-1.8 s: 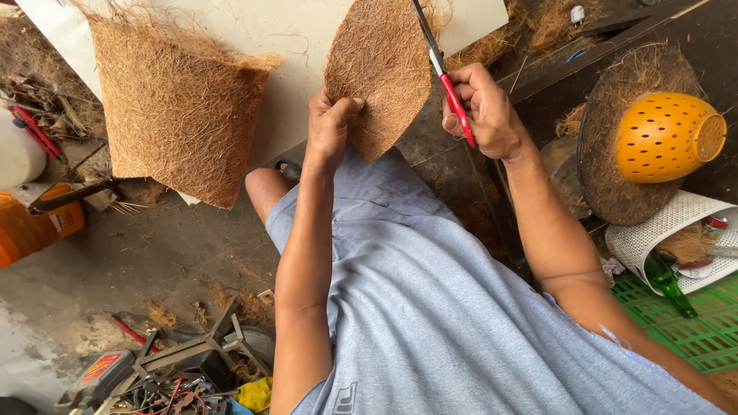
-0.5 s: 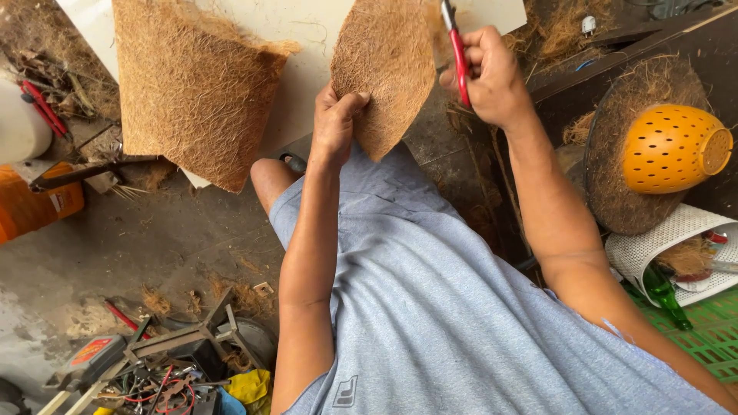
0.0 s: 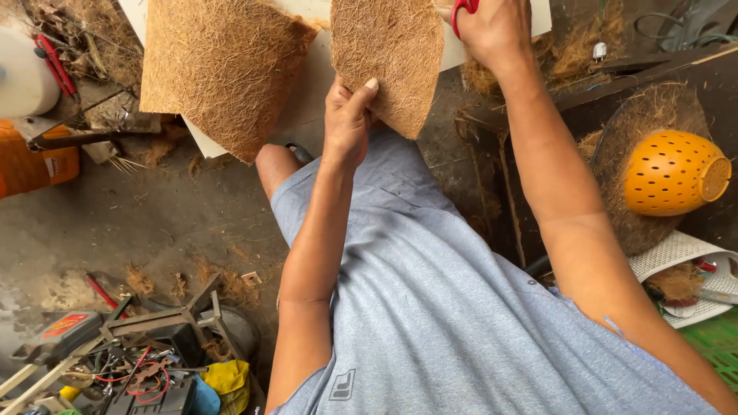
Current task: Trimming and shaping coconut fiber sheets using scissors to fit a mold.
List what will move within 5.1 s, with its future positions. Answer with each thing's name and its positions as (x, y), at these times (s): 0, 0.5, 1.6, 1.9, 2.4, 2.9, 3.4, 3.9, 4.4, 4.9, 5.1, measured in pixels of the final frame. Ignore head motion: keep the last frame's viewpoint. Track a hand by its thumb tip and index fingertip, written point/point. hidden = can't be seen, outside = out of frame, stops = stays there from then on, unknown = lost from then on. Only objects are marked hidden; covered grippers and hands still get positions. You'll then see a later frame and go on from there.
red-handled scissors: (464, 14) (456, 24) (365, 157) stops
oval coconut fiber sheet: (387, 53) (374, 52) (336, 97) (330, 102) (349, 113) (362, 78) (362, 85) (355, 84) (345, 80) (439, 25) outside
left hand: (372, 81)/(365, 58) (372, 82)/(366, 75) (329, 116)/(319, 95) (322, 123)/(312, 102) (317, 138)/(304, 109) (351, 126)/(348, 108) (326, 116)/(344, 116) (319, 117)/(338, 111) (344, 118)/(337, 130) (215, 169)/(177, 160) unknown
right hand: (466, 12)/(474, 13) outside/(478, 10) unknown

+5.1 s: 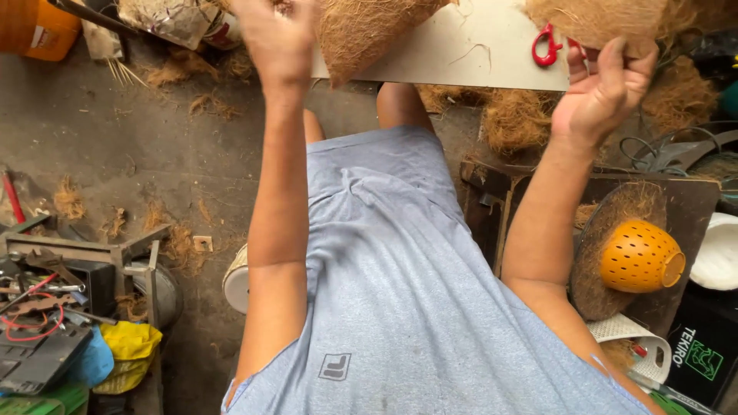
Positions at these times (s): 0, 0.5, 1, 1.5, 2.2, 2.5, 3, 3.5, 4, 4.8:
oval coconut fiber sheet: (600, 20) (560, 22) (529, 26) (532, 58) (555, 45) (565, 30) (422, 27) (438, 30) (371, 53) (361, 62)
coconut fiber pot sleeve: (369, 29) (362, 29) (372, 38) (336, 37) (353, 40) (371, 43) (362, 52) (368, 52) (364, 85) (360, 87)
right hand: (613, 44)/(627, 39) (565, 64)/(585, 27) (559, 60)/(569, 43) (595, 98)/(609, 83) (637, 117)/(665, 40) (595, 138)/(641, 25) (463, 96)/(492, 18) (484, 98)/(490, 51) (393, 119)/(409, 58) (379, 95)/(381, 86)

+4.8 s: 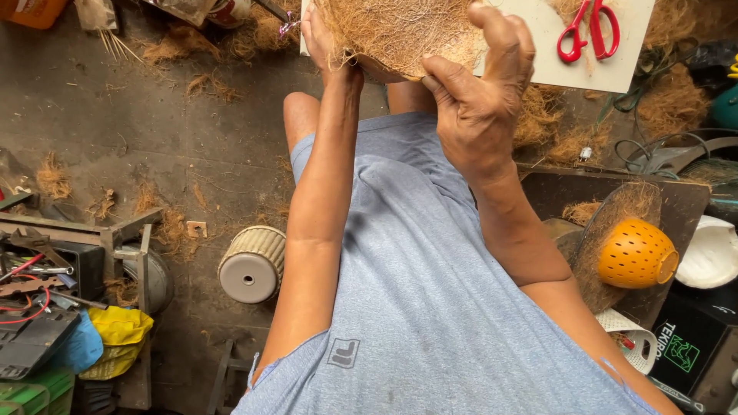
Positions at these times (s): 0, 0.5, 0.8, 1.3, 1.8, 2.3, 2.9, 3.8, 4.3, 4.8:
oval coconut fiber sheet: (404, 32) (392, 31) (393, 18) outside outside outside outside outside outside outside
coconut fiber pot sleeve: (381, 67) (374, 65) (373, 57) outside outside outside outside outside outside outside
left hand: (316, 14)/(320, 6) (296, 7)/outside unknown
right hand: (419, 69)/(422, 60) (428, 80)/(431, 57) (429, 61)/(433, 46) outside outside outside outside outside outside outside

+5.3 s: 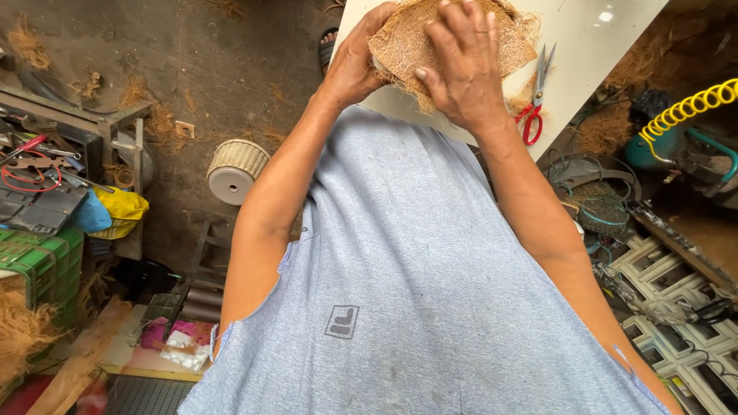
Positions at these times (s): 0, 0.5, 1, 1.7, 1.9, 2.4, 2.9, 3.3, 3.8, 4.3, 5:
oval coconut fiber sheet: (444, 48) (436, 51) (437, 53) (440, 54) (438, 53) (445, 54) (447, 51) (460, 54) (459, 57) (459, 47) (457, 45)
coconut fiber pot sleeve: (420, 95) (430, 101) (432, 108) (433, 107) (430, 106) (434, 107) (434, 104) (438, 108) (441, 111) (442, 104) (441, 102)
left hand: (412, 67)/(400, 9) (410, 65)/(398, 11) (409, 71)/(394, 13) (408, 75)/(394, 15) (374, 63)/(393, 13) (401, 38)/(401, 9) (403, 37)/(400, 11) (402, 40)/(399, 15) (404, 45)/(398, 14) (393, 55)/(382, 31) (406, 52)/(392, 8)
right hand: (414, 67)/(429, 22) (443, 50)/outside (475, 38)/outside (499, 30)/(508, 26) (499, 27)/(505, 28) (498, 26)/(509, 32) (502, 21)/(522, 17) (557, 51)/(555, 48) (527, 67)/(533, 64) (534, 65)/(538, 65) (533, 61)/(538, 62)

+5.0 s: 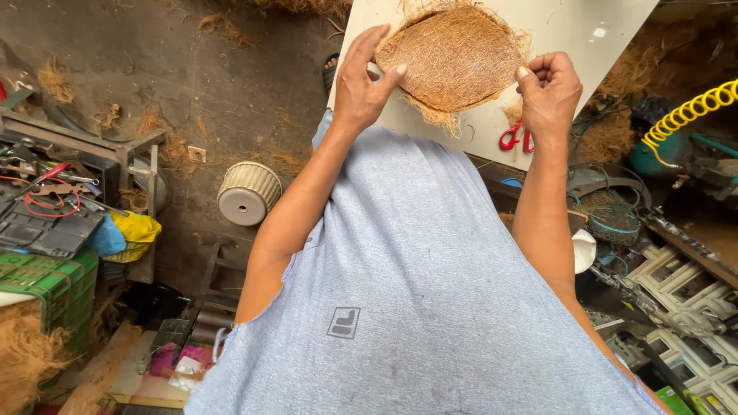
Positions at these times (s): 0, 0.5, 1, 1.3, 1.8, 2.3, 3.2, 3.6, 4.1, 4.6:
oval coconut fiber sheet: (450, 59) (450, 61) (451, 76) (454, 78) (450, 82) (449, 85) (453, 82) (455, 78) (468, 59) (517, 50)
coconut fiber pot sleeve: (438, 112) (435, 112) (439, 123) (440, 124) (434, 128) (432, 130) (431, 128) (434, 126) (453, 106) (447, 68)
left hand: (402, 67)/(387, 28) (402, 66)/(395, 29) (413, 63)/(405, 39) (416, 62)/(408, 40) (409, 70)/(403, 47) (413, 69)/(409, 53) (414, 69)/(402, 45) (398, 74)/(392, 43) (429, 87)/(415, 34) (487, 91)/(476, 19)
right hand: (523, 71)/(528, 71) (520, 73)/(527, 66) (512, 75)/(512, 60) (514, 78)/(512, 63) (500, 73)/(511, 56) (494, 89)/(513, 71) (507, 99)/(523, 99) (512, 93)/(525, 79) (523, 85)/(527, 74) (527, 83)/(531, 72)

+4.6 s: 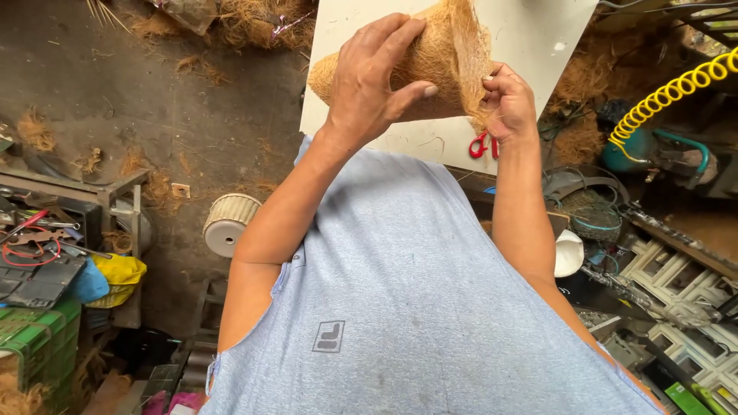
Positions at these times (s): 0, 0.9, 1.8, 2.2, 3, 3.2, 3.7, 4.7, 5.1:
oval coconut fiber sheet: (470, 55) (417, 89) (467, 65) (486, 49) (467, 70) (450, 75) (440, 80) (437, 84) (440, 78)
coconut fiber pot sleeve: (404, 74) (412, 129) (406, 26) outside (444, 1) stops
left hand: (438, 88)/(419, 23) (368, 99)/(360, 81) (343, 70)/(345, 44) (394, 11)/outside (464, 85)/(428, 9) (455, 104)/(440, 41) (443, 100)/(435, 61) (440, 92)/(430, 62) (449, 77)/(434, 51)
right hand: (485, 85)/(486, 74) (483, 90)/(491, 90) (548, 76)/(560, 80) (562, 71)/(570, 75) (512, 85)/(522, 75) (498, 83)/(503, 80) (492, 82)/(504, 79) (488, 75)/(506, 64) (494, 65)/(515, 51)

